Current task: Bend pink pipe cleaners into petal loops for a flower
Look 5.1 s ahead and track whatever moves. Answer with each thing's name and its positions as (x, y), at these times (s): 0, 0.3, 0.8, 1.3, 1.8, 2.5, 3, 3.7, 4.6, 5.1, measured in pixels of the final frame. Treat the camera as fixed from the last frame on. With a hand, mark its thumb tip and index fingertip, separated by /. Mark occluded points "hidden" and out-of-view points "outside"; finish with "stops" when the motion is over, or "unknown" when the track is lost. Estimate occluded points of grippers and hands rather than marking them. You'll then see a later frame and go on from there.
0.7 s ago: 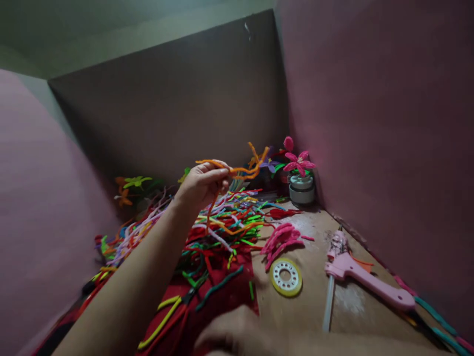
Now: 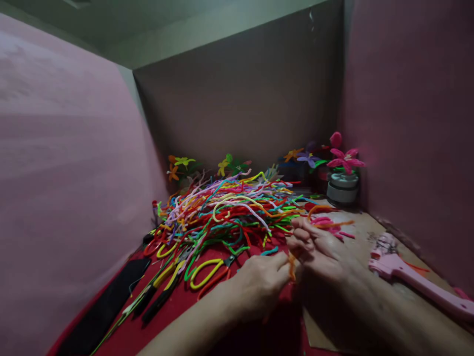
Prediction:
bunch of orange pipe cleaners: (293, 267) (301, 274) (297, 266) (298, 258) (301, 264) (321, 270) (313, 285) (299, 258) (295, 278) (294, 276)
left hand: (286, 280)/(298, 284) (291, 306)/(296, 302) (309, 281)/(311, 300) (288, 275)/(283, 290) (279, 217)/(280, 219) (251, 202)/(254, 203) (320, 265)/(323, 267) (302, 261)/(295, 271) (235, 190)/(235, 193) (237, 189)/(237, 190)
right hand: (297, 221)/(298, 222) (310, 217)/(306, 217) (310, 215)/(299, 223) (315, 213)/(312, 216) (297, 228)/(298, 225) (327, 202)/(330, 212) (321, 212)/(316, 217) (296, 227)/(297, 231) (299, 232)/(295, 236) (296, 231)/(292, 238)

